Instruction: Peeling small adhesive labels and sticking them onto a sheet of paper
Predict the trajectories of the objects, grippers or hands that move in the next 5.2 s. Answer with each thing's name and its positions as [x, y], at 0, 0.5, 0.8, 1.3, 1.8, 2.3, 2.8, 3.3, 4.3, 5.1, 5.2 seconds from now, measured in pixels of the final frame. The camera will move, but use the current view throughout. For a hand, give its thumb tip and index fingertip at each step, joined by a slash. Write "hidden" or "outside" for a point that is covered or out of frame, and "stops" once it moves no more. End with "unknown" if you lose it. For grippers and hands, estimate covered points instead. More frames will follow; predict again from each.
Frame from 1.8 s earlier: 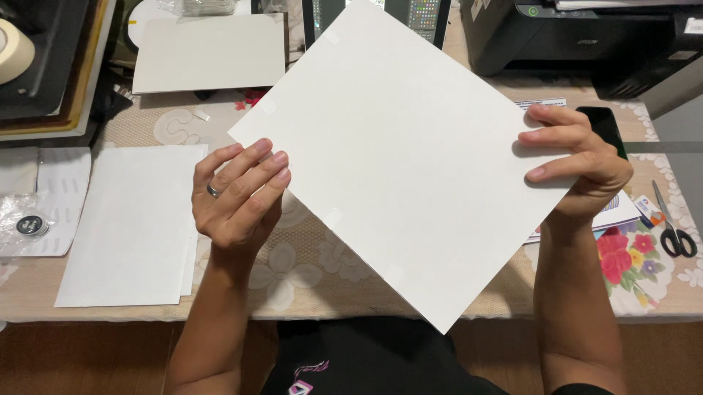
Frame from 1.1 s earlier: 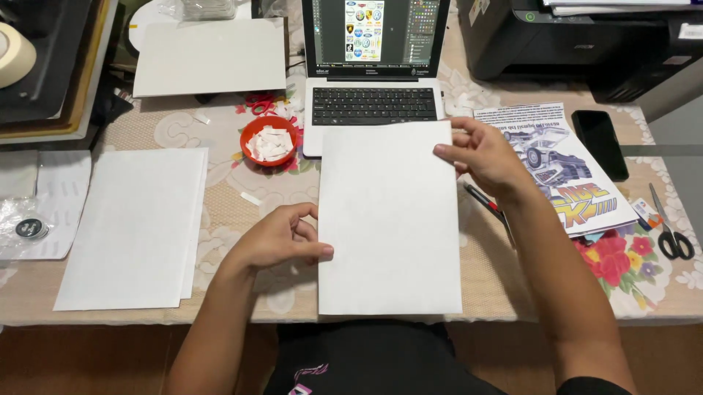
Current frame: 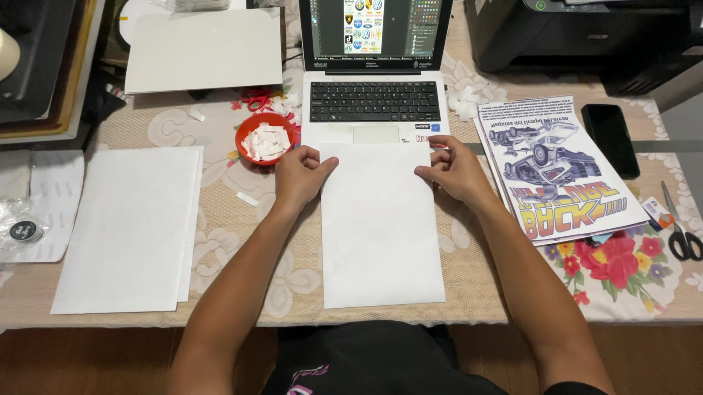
small white adhesive label: hidden hidden hidden hidden [337, 135] [356, 151] [367, 183] hidden hidden [344, 160] [329, 146]
left hand: [331, 162]/[320, 162] [331, 163]/[319, 159] [279, 144]/[274, 139] [271, 145]/[270, 143] [331, 135]/[329, 136] [363, 163]/[363, 163] [334, 148]/[335, 148] [350, 185]/[349, 170] [352, 181]/[358, 172] [335, 148]/[339, 154] [316, 138]/[322, 144]
right hand: [420, 172]/[429, 141] [425, 176]/[433, 148] [426, 163]/[435, 144] [421, 161]/[428, 148] [365, 165]/[369, 151] [368, 166]/[366, 161] [384, 155]/[385, 152] [368, 189]/[368, 174] [367, 188]/[369, 185] [377, 176]/[378, 178] [381, 169]/[383, 171]

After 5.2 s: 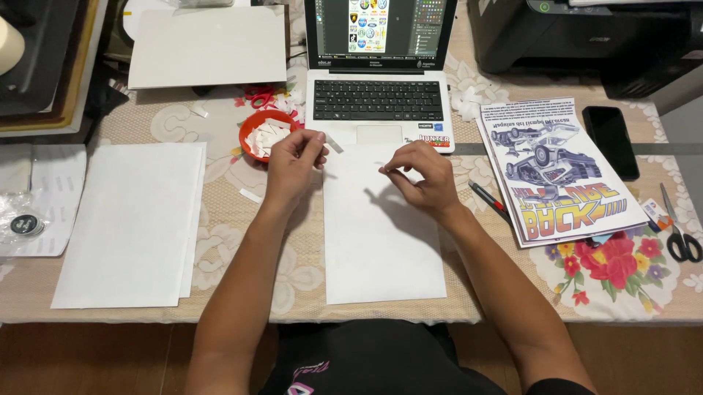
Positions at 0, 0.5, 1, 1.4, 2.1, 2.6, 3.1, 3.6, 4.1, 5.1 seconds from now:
small white adhesive label: [333, 144] [359, 181] [349, 155] [374, 171] [387, 152] [386, 153] [382, 138] [362, 134] [363, 127] hidden
label backing strip: [380, 165] [310, 106] hidden hidden hidden hidden hidden hidden hidden hidden
left hand: [320, 135]/[326, 142] [350, 182]/[350, 180] [347, 164]/[342, 159] [370, 179]/[350, 171] [351, 161]/[336, 142] [346, 166]/[316, 152] [354, 160]/[351, 139] [354, 160]/[353, 143] [354, 159]/[354, 143] [347, 155]/[349, 160]
right hand: [385, 167]/[386, 169] [320, 103]/[318, 98] [345, 119]/[338, 118] [376, 166]/[377, 149] [392, 153]/[395, 130] [392, 155]/[395, 129] [387, 155]/[386, 100] [366, 143]/[352, 87] [367, 146]/[349, 88] [366, 144]/[375, 142]

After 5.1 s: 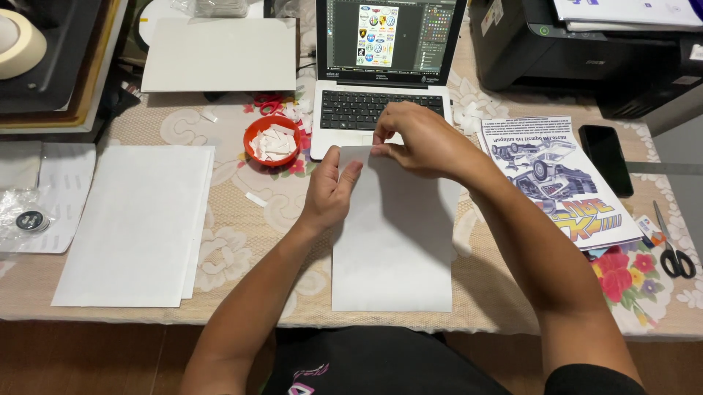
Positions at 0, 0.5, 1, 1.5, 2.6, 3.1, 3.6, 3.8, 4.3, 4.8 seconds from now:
white paper sheet: [394, 228] [393, 226] [393, 227] [392, 225] [382, 218] [381, 220] stops
left hand: [356, 161]/[357, 165] [353, 153]/[354, 156] [354, 152]/[355, 158] [354, 149]/[354, 154] [337, 155]/[331, 153] [343, 166]/[325, 154] [302, 139]/[292, 131] [291, 123]/[286, 112] [275, 122]/[278, 118] [278, 136]/[279, 132]
right hand: [375, 150]/[383, 149] [366, 152]/[376, 145] [368, 157]/[378, 147] [371, 139]/[373, 144] [392, 156]/[386, 128] [418, 157]/[419, 139] [431, 159]/[436, 139] [432, 165]/[438, 149] [436, 167]/[440, 163] [438, 168]/[440, 167]

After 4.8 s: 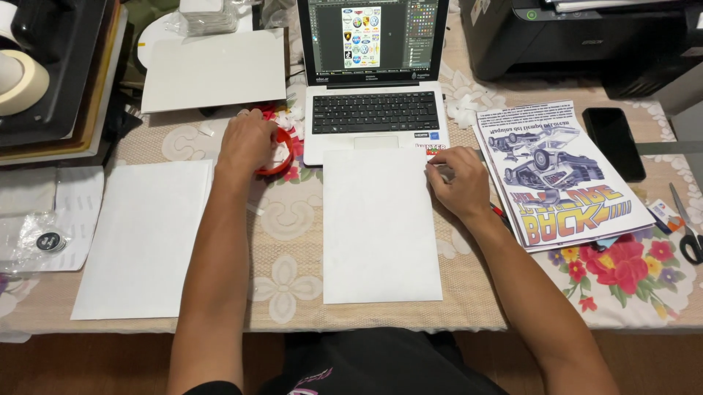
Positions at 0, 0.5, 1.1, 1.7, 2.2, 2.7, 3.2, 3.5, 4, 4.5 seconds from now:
small white adhesive label: hidden hidden [355, 176] [358, 179] [359, 177] [366, 177] [415, 157] [417, 168] [428, 167] [424, 164]
left hand: [272, 145]/[272, 141] [334, 153]/[330, 155] [350, 169]/[353, 172] [354, 173]/[355, 175] [359, 186]/[360, 177] [361, 185]/[355, 174] [285, 122]/[283, 112] [271, 104]/[272, 101] [350, 177]/[334, 150] [361, 194]/[347, 151]
right hand: [430, 165]/[432, 164] [385, 170]/[384, 169] [362, 189]/[359, 183] [362, 185]/[359, 183] [366, 180]/[363, 180] [374, 171]/[372, 170] [438, 157]/[432, 156] [432, 166]/[426, 169] [444, 166]/[435, 167] [444, 160]/[419, 167]

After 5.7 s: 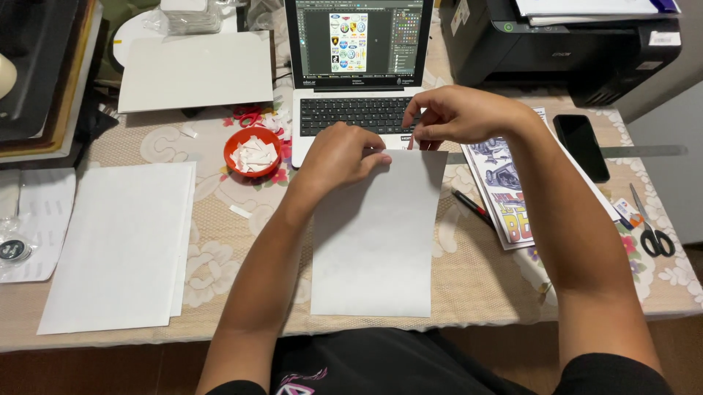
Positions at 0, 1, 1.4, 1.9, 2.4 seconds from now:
left hand: [386, 159]/[384, 153] [406, 159]/[405, 160] [401, 154]/[400, 163] [399, 153]/[399, 161] [394, 150]/[396, 156]
right hand: [415, 138]/[405, 131] [418, 151]/[411, 132] [418, 169]/[408, 139] [411, 170]/[408, 152] [406, 163]/[401, 143]

